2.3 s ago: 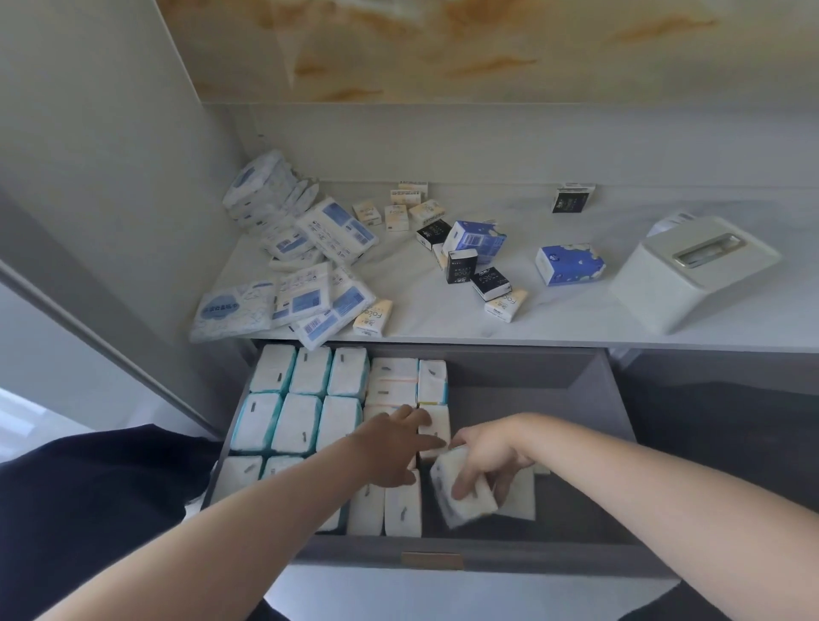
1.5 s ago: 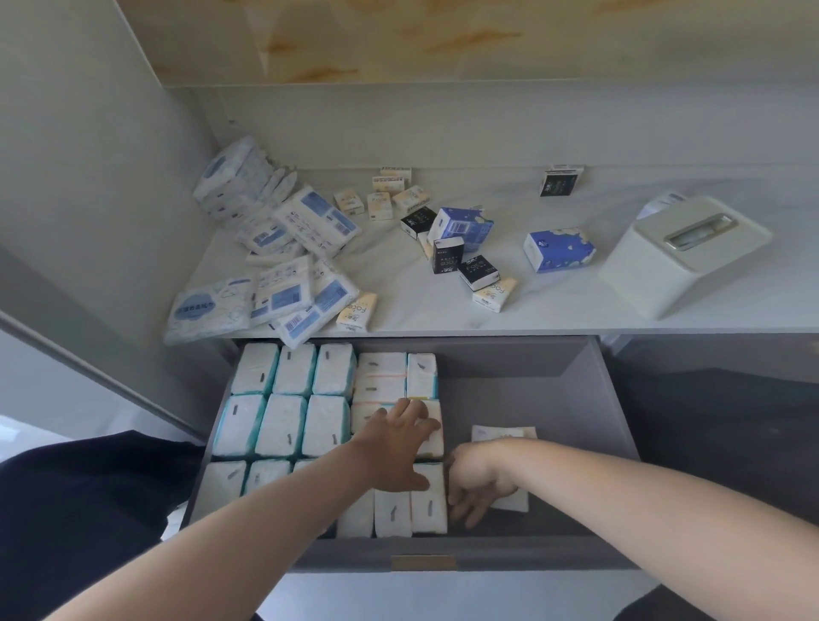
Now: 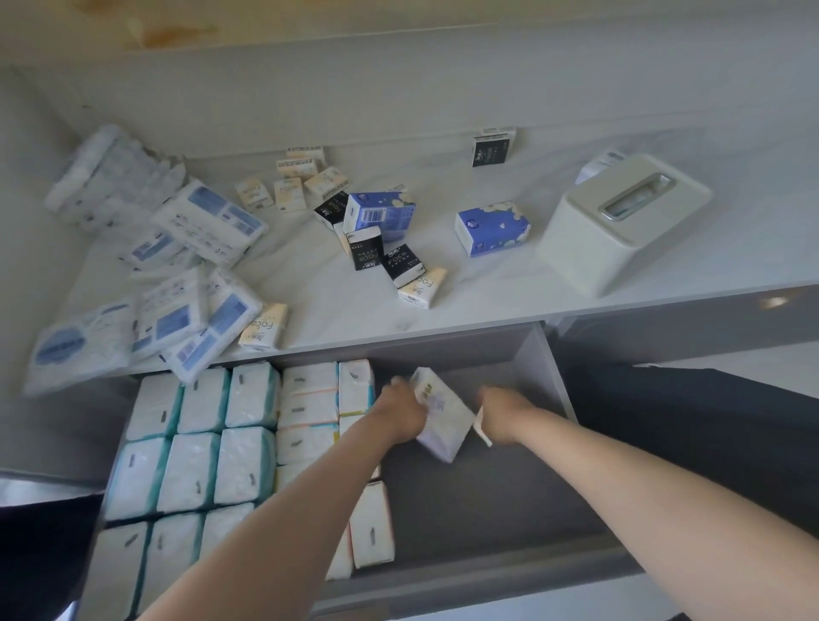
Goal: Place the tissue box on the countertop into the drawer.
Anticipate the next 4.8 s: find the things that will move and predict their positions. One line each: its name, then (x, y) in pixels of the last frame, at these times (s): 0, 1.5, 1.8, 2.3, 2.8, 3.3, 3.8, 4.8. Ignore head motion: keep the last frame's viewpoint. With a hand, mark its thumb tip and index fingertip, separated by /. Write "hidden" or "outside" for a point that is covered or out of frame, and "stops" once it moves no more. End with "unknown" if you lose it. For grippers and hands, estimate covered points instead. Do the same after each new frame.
lavender and white tissue pack: (442, 414) (459, 402) stops
cream pocket tissue pack: (482, 425) (326, 398) (288, 385) (282, 387) stops
cream pocket tissue pack: (264, 327) (264, 327) (264, 327) (270, 327) (277, 328) (305, 385) (296, 439) (283, 431)
cream pocket tissue pack: (424, 287) (424, 287) (424, 287) (424, 287) (403, 288) (341, 349) (323, 382) (319, 379)
left hand: (422, 402)/(402, 386) (317, 407)/(308, 380) (293, 424)/(309, 386) (278, 350)/(290, 333) (282, 348)/(290, 290) (321, 407)/(307, 359) (303, 451)/(298, 426) (253, 299)/(275, 285)
right hand: (491, 426)/(484, 412) (340, 397)/(335, 377) (317, 388)/(300, 375) (367, 313)/(352, 324) (409, 299)/(409, 272) (342, 349)/(354, 335) (340, 398)/(326, 388) (315, 282)/(295, 292)

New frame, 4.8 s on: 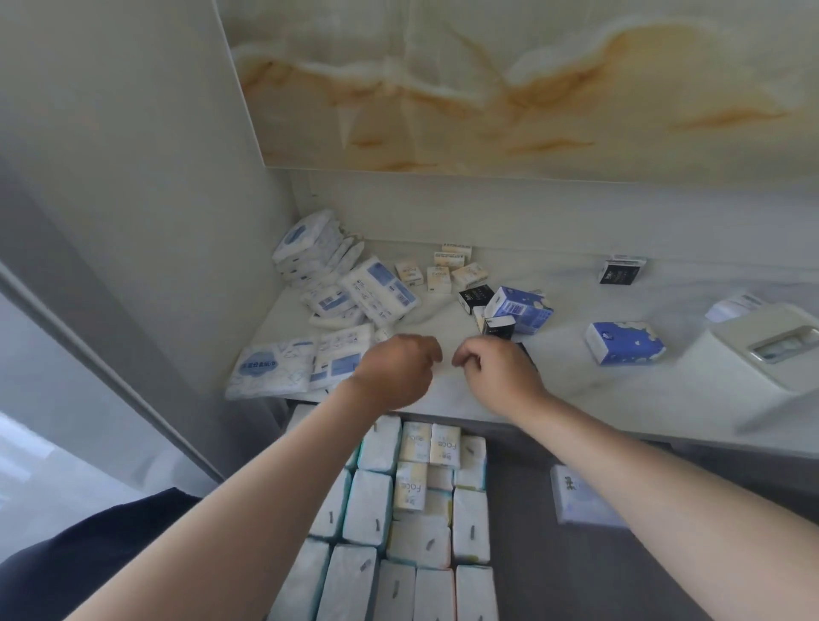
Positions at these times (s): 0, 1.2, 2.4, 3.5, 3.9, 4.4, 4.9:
cream pocket tissue pack: (409, 273) hidden (442, 365) (383, 602) (375, 555) (401, 542) (403, 544)
cream pocket tissue pack: (439, 278) (439, 278) (446, 368) (426, 620) stops
cream pocket tissue pack: (470, 274) hidden (498, 367) outside stops
cream pocket tissue pack: (449, 260) (441, 268) (474, 348) (443, 553) (438, 574) (438, 574) (448, 543)
cream pocket tissue pack: (457, 251) (444, 257) (477, 333) (448, 531) (459, 511) (442, 495) (445, 488)
left hand: (422, 362)/(438, 354) (405, 291)/(418, 261) (449, 382)/(455, 337) (401, 607)/(417, 540) (380, 563)/(408, 522) (400, 529)/(407, 506) (400, 525)/(410, 504)
right hand: (474, 359)/(454, 363) (445, 271)/(450, 251) (473, 364)/(474, 337) (430, 576)/(444, 525) (454, 492)/(457, 498) (430, 482)/(460, 504) (443, 529)/(457, 523)

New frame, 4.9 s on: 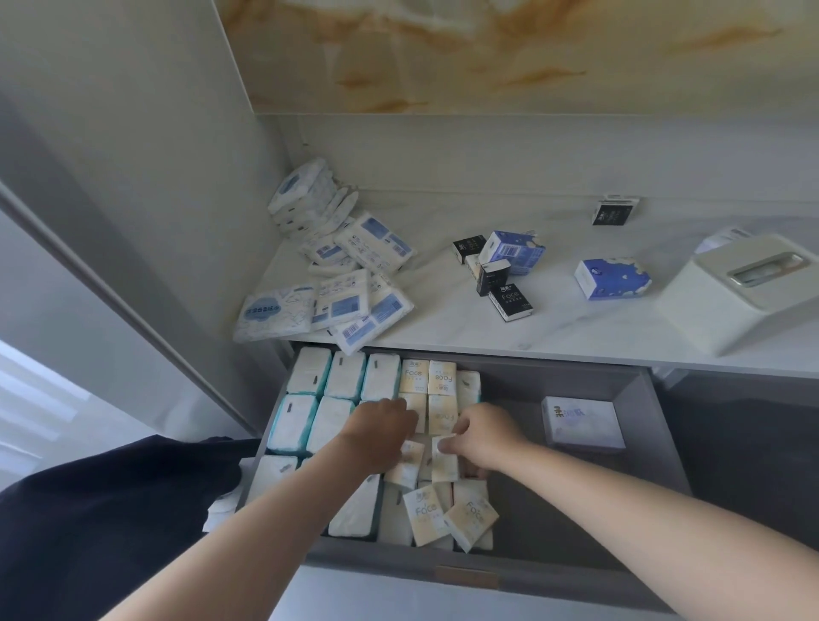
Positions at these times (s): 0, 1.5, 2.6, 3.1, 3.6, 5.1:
cream pocket tissue pack: (426, 515) (396, 514) hidden hidden hidden (396, 504)
cream pocket tissue pack: (472, 265) (472, 265) (472, 265) (472, 265) (490, 276) (415, 379)
cream pocket tissue pack: hidden hidden hidden (517, 243) (512, 253) (442, 379)
black pocket tissue pack: (493, 277) (493, 277) (493, 275) (453, 285) hidden (444, 281)
blue floral tissue pack: (512, 251) (512, 251) (514, 247) (549, 248) (563, 240) (563, 240)
left hand: (401, 444)/(409, 427) (417, 510)/(435, 425) (490, 266)/(492, 256) (444, 268)/(440, 265) (480, 276)/(499, 259) (417, 389)/(418, 345)
right hand: (439, 445)/(452, 441) (455, 450)/(456, 443) (519, 257)/(509, 227) (561, 242)/(576, 216) (526, 263)/(515, 243) (442, 400)/(448, 370)

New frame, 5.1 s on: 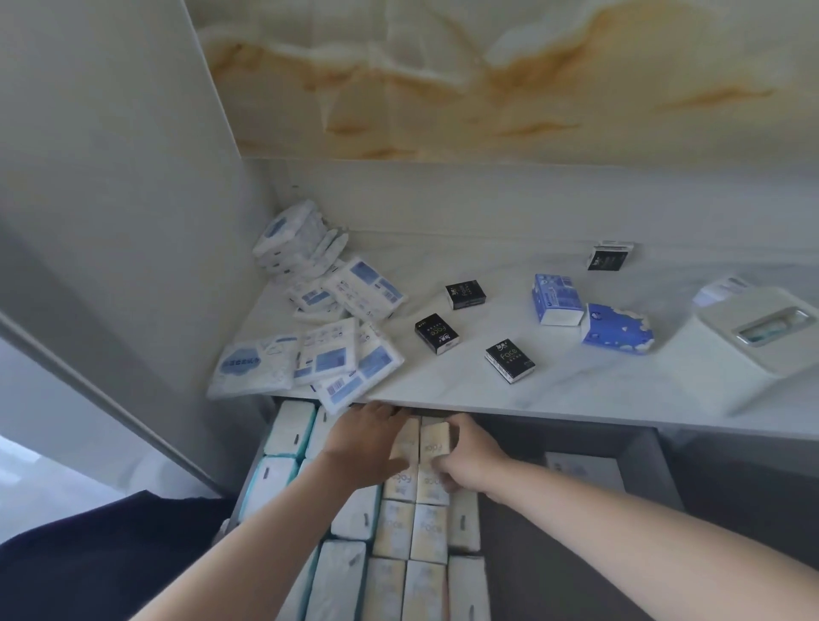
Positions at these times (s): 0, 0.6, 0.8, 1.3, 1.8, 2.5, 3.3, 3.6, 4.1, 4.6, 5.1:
black pocket tissue pack: (609, 257) (609, 257) (609, 257) (609, 257) (609, 257) (609, 257) (609, 257) (609, 257) (609, 257) (621, 253) (590, 267)
white plastic tissue box: (749, 348) (749, 348) (749, 348) (749, 348) (734, 359) (653, 307) (660, 297) (684, 290) stops
lavender and white tissue pack: (723, 291) (723, 291) (723, 291) (723, 291) (723, 291) (723, 291) (707, 319) (711, 228) (547, 268) (515, 252) (507, 258)
left hand: (408, 452)/(408, 401) (406, 440)/(405, 423) (394, 450)/(413, 428) (449, 386)/(453, 381) (689, 314)/(699, 289) (679, 307)/(653, 262) (701, 298)/(670, 262) (682, 277)/(700, 198) (528, 259)/(541, 243) (497, 252)/(501, 235) (491, 262)/(491, 247)
right hand: (435, 465)/(441, 429) (441, 457)/(430, 435) (461, 469)/(437, 447) (493, 412)/(478, 416) (730, 320)/(753, 306) (719, 306)/(715, 277) (717, 344)/(729, 310) (719, 251)/(745, 227) (588, 281)/(587, 264) (592, 268)/(601, 242) (591, 268)/(597, 251)

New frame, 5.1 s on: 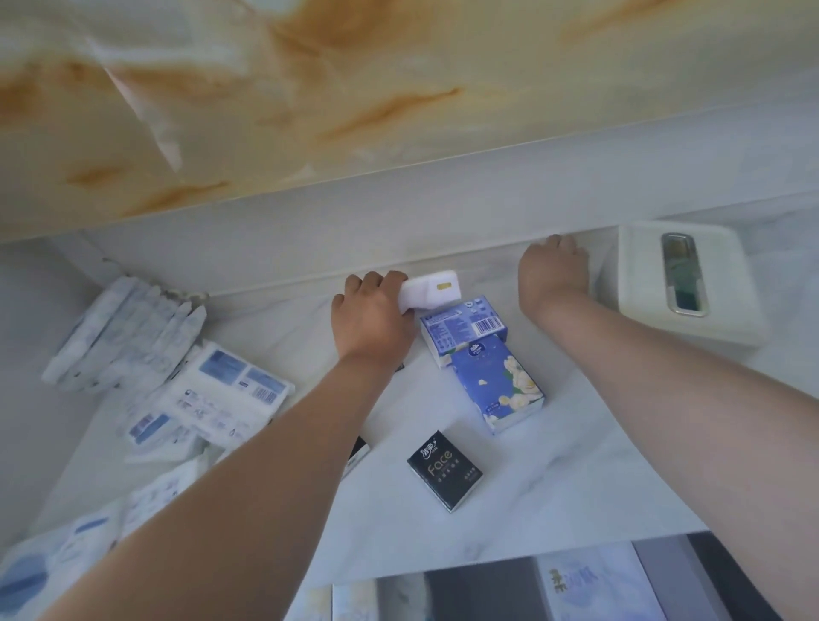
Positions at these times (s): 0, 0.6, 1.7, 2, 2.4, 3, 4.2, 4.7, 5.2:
black pocket tissue pack: (356, 452) (356, 452) (336, 452) (358, 449) (306, 588) outside outside stops
black pocket tissue pack: (445, 470) (445, 470) (445, 470) (445, 470) (421, 480) outside outside outside outside
black pocket tissue pack: (542, 273) (502, 302) (374, 417) (413, 421) (417, 449) outside outside outside (410, 615)
lavender and white tissue pack: (427, 291) (386, 304) (246, 430) stops
left hand: (401, 306)/(398, 284) (368, 321)/(358, 299) (325, 446)/(336, 391) (358, 464)/(360, 408) outside/(312, 540) outside outside outside outside
right hand: (542, 277)/(545, 250) (509, 315)/(507, 296) (373, 455)/(375, 439) (413, 466)/(408, 414) (441, 489)/(402, 457) outside outside outside outside

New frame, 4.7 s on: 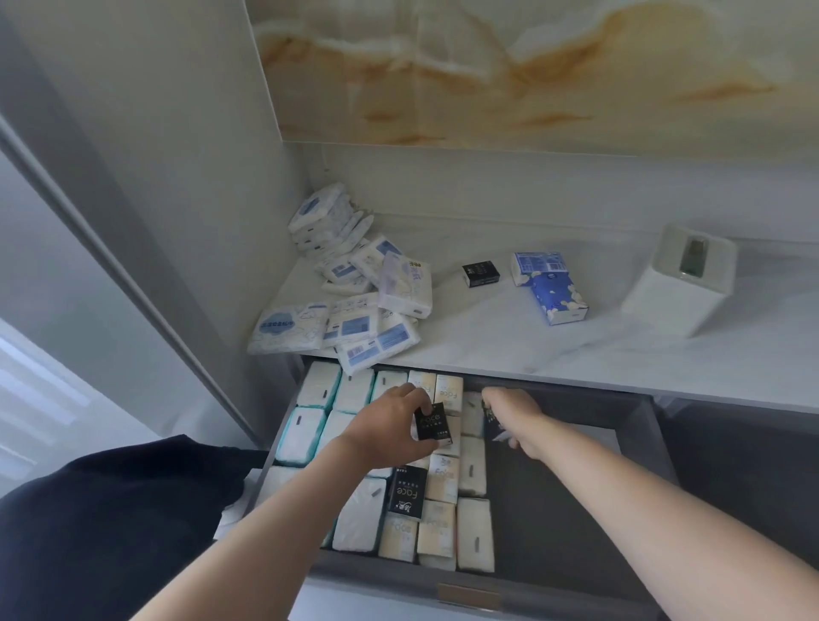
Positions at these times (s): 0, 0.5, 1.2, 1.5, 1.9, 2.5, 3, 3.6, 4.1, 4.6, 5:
black pocket tissue pack: (407, 492) (407, 492) (407, 492) (424, 480) (486, 485) (473, 480) stops
black pocket tissue pack: (433, 423) (438, 423) (474, 448) (473, 441) stops
black pocket tissue pack: (493, 421) (475, 409) (476, 400) stops
black pocket tissue pack: (480, 274) (480, 274) (480, 274) (480, 274) (480, 274) (480, 274) (477, 273) (483, 312) (473, 394) (473, 533) (472, 537)
left hand: (438, 441)/(427, 410) (442, 437)/(438, 407) (445, 492)/(450, 440) (415, 501)/(436, 462) (488, 502)/(491, 468) (477, 396)/(480, 392) (468, 297)/(472, 271) (491, 314)/(477, 301) (468, 398)/(482, 376) (422, 521)/(459, 459) (442, 501)/(457, 455)
right hand: (487, 405)/(488, 413) (474, 409)/(485, 407) (482, 447)/(486, 446) (479, 444)/(483, 450) (500, 458)/(500, 432) (507, 402)/(503, 410) (499, 297)/(488, 272) (506, 316)/(490, 305) (475, 397)/(487, 398) (485, 528)/(495, 527) (477, 525)/(503, 528)

